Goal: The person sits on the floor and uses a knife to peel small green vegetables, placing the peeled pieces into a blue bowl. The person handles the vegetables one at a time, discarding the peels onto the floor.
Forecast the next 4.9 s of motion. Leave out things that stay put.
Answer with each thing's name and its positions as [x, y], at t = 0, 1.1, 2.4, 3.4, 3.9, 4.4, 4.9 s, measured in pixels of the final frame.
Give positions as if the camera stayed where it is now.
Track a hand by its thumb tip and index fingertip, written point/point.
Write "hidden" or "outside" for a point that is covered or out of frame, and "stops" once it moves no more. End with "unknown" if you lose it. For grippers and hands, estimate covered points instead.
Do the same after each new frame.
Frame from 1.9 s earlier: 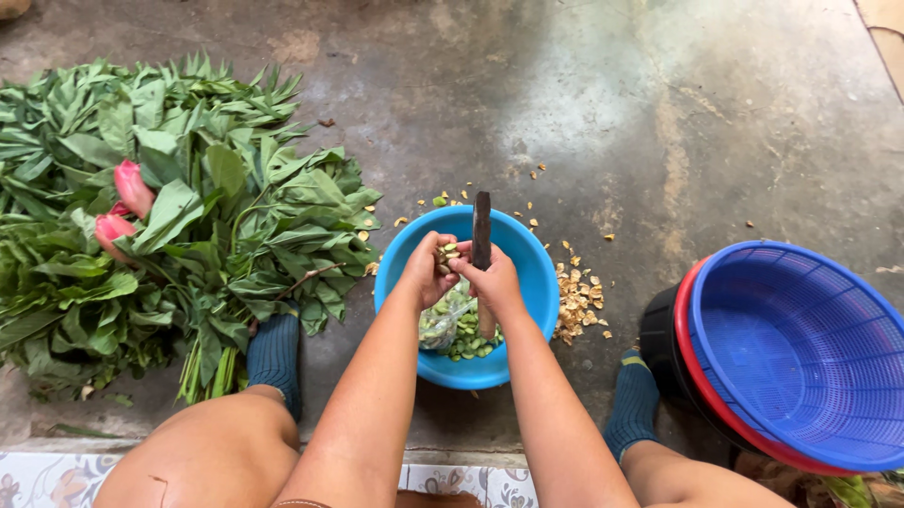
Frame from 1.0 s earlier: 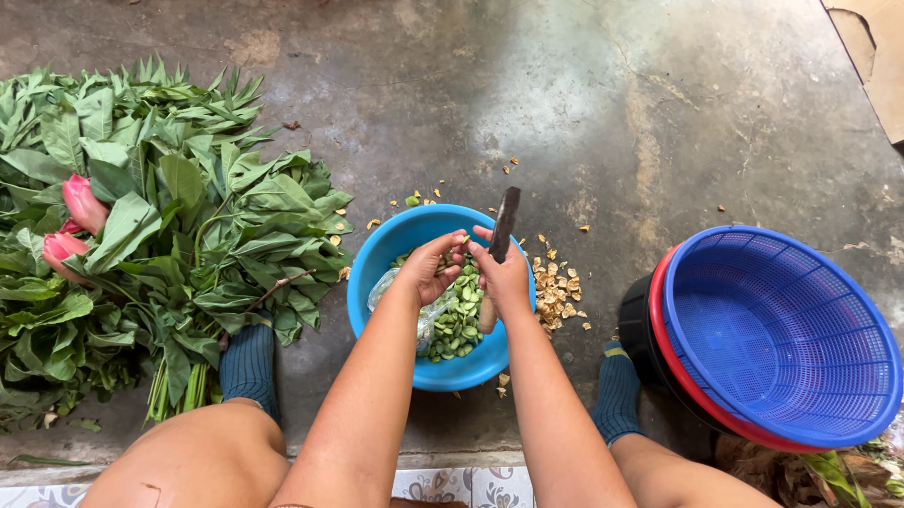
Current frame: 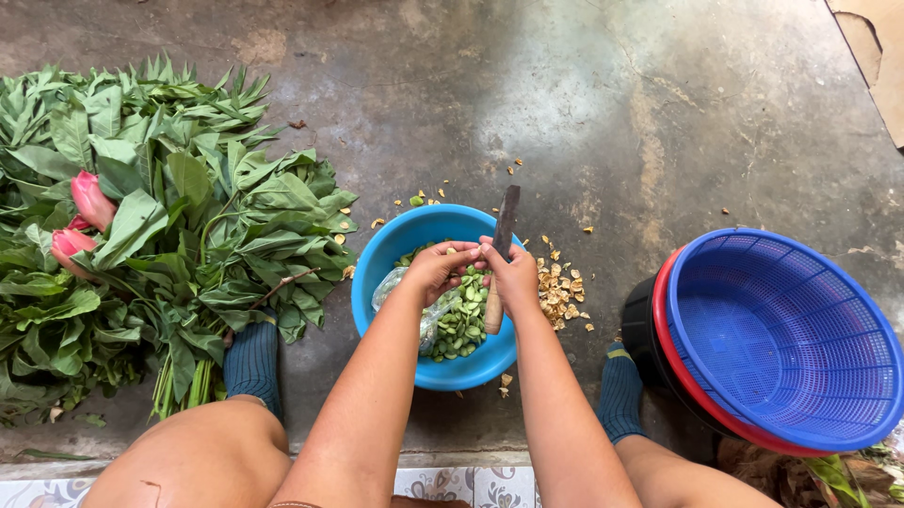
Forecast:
knife with wooden handle: [501, 257] [482, 250] [510, 255] [507, 254] [510, 255] [517, 257] [573, 269]
left hand: [476, 251]/[476, 247] [461, 235]/[464, 237] [469, 243]/[476, 242] [467, 242]/[473, 240] [467, 241]/[471, 247] [475, 247]/[479, 249] [459, 251]/[478, 252]
right hand: [484, 246]/[482, 240] [479, 257]/[486, 239] [487, 244]/[490, 248] [478, 250]/[485, 243] [486, 246]/[489, 247] [492, 252]/[495, 251] [558, 251]/[562, 255]

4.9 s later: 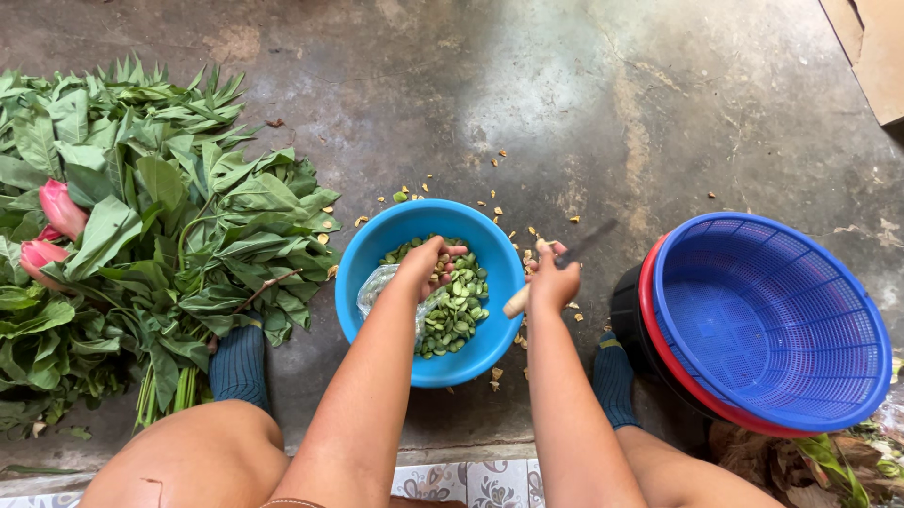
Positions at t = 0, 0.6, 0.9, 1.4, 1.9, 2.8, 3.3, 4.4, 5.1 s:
knife with wooden handle: [559, 264] [494, 254] [486, 250] [486, 250] [488, 248] [557, 260] [477, 255] [488, 248] [489, 250]
left hand: [445, 250]/[464, 250] [458, 239]/[460, 242] [455, 244]/[461, 237] [455, 242]/[461, 238] [455, 240]/[458, 237] [437, 241]/[458, 239] [443, 238]/[462, 235] [451, 241]/[456, 232] [459, 242]/[464, 236]
right hand: [545, 246]/[548, 250] [474, 249]/[480, 244] [463, 247]/[467, 247] [464, 243]/[467, 243] [467, 241]/[468, 241] [547, 243]/[551, 243] [456, 255]/[462, 248] [463, 244]/[463, 239] [471, 243]/[470, 243]

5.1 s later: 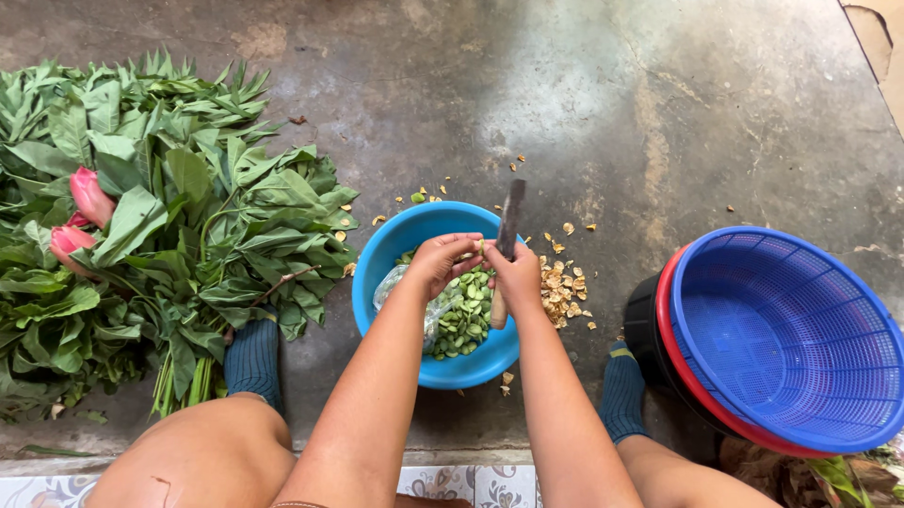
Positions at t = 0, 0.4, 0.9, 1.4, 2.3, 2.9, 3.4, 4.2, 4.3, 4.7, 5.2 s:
knife with wooden handle: [504, 253] [513, 254] [568, 268] [492, 260] [501, 257] [508, 258] [511, 257] [502, 257] [502, 256] [502, 258] [569, 266]
right hand: [487, 246]/[486, 245] [492, 246]/[493, 246] [555, 250]/[557, 250] [471, 263]/[477, 255] [478, 251]/[482, 255] [490, 249]/[491, 252] [492, 247]/[492, 249] [480, 253]/[480, 250] [481, 253]/[480, 251] [484, 254]/[488, 258] [553, 253]/[562, 247]

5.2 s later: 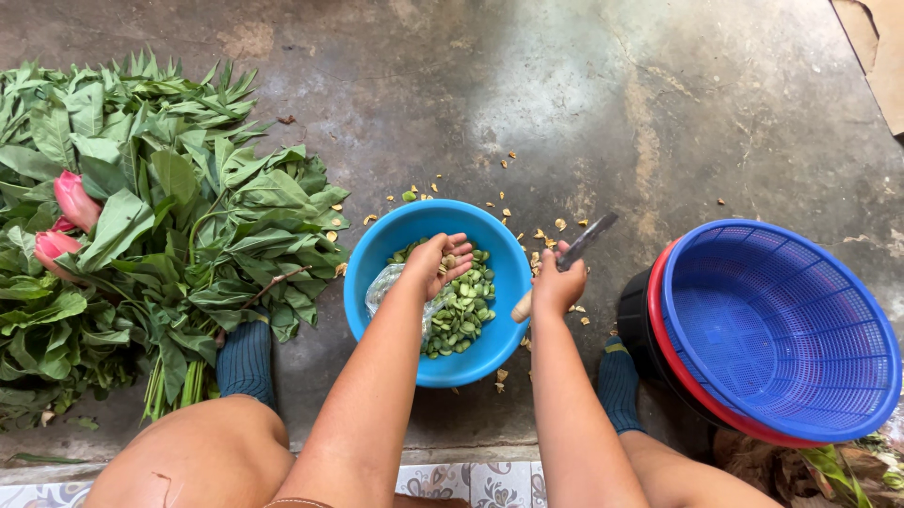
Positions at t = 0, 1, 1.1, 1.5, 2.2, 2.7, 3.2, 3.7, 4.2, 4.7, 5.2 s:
knife with wooden handle: [564, 262] [484, 257] [487, 257] [498, 252] [500, 255] [496, 256] [498, 256] [505, 257] [552, 263] [531, 254] [497, 254]
left hand: [452, 244]/[463, 237] [453, 246]/[474, 242] [450, 246]/[471, 240] [466, 248]/[471, 241] [466, 247]/[470, 241] [463, 241]/[469, 244] [460, 235]/[467, 241] [471, 245]/[477, 246] [456, 246]/[466, 247] stops
right hand: [547, 250]/[556, 244] [461, 257]/[467, 253] [465, 254]/[468, 250] [479, 243]/[480, 242] [475, 249]/[483, 247] [474, 250]/[475, 250] [476, 249]/[479, 247] [484, 252]/[484, 254] [538, 249]/[539, 252] [516, 246]/[515, 242] [477, 248]/[477, 247]

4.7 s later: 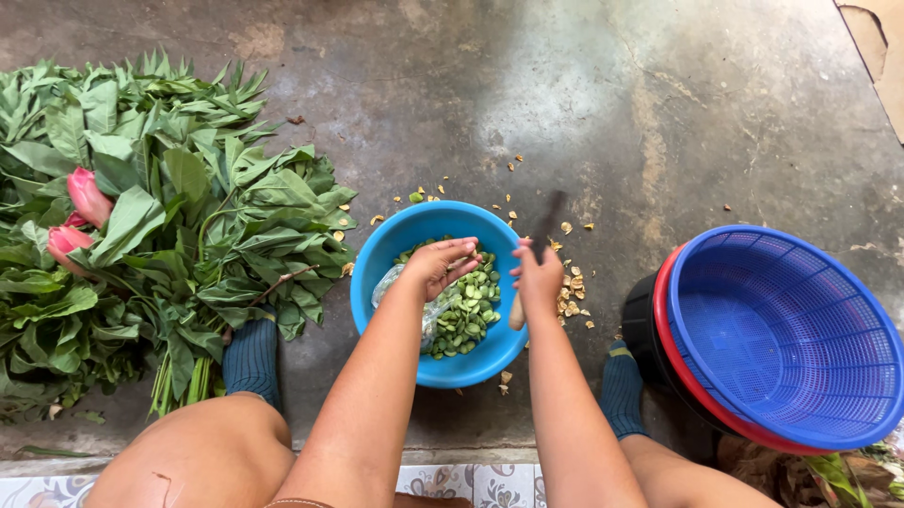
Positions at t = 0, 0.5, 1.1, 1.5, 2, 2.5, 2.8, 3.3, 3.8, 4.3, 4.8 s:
knife with wooden handle: [535, 255] [501, 255] [499, 254] [497, 255] [501, 254] [506, 255] [504, 254] [502, 257] [503, 257] [502, 259] [517, 256]
right hand: [521, 247]/[520, 243] [482, 249]/[482, 247] [479, 251]/[482, 253] [480, 253]/[486, 255] [480, 250]/[484, 255] [492, 250]/[488, 248] [477, 251]/[482, 248] [483, 250]/[484, 249] [486, 250]/[485, 252] [484, 251]/[485, 252] [499, 246]/[501, 250]

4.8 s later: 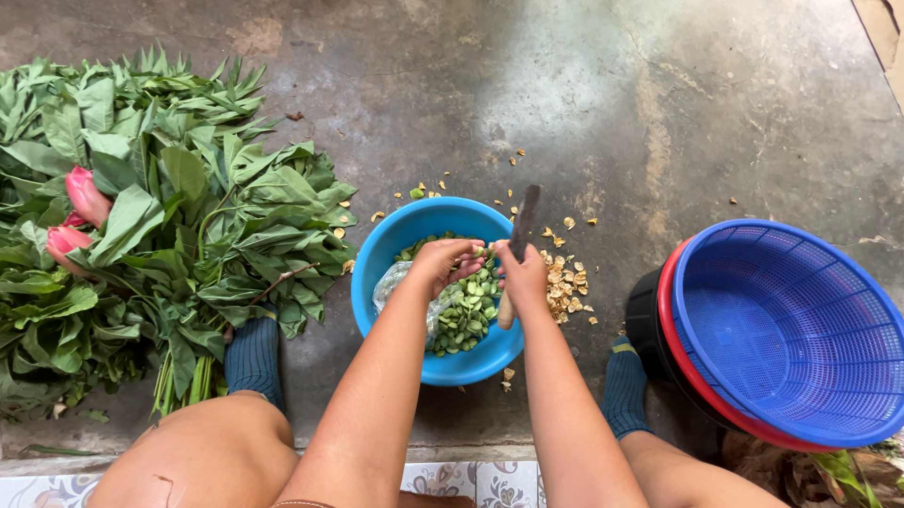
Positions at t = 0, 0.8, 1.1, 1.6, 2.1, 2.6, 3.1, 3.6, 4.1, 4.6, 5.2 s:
knife with wooden handle: [517, 254] [581, 272] [552, 254] [499, 254] [500, 254] [500, 253] [511, 254] [507, 255] [510, 257] [552, 259] [572, 267]
left hand: [473, 247]/[481, 245] [471, 248]/[475, 243] [469, 250]/[474, 239] [466, 243]/[465, 229] [466, 244]/[469, 230] [471, 247]/[476, 244] [465, 244]/[472, 244] [476, 251]/[485, 245] [474, 248]/[482, 241] [457, 247]/[462, 240] [466, 262]/[471, 234]
right hand: [500, 244]/[501, 248] [581, 252]/[577, 259] [538, 243]/[546, 235] [473, 250]/[478, 247] [482, 246]/[480, 248] [483, 245]/[483, 249] [494, 244]/[494, 247] [489, 249]/[487, 249] [491, 250]/[492, 250] [540, 245]/[540, 250] [556, 252]/[560, 254]

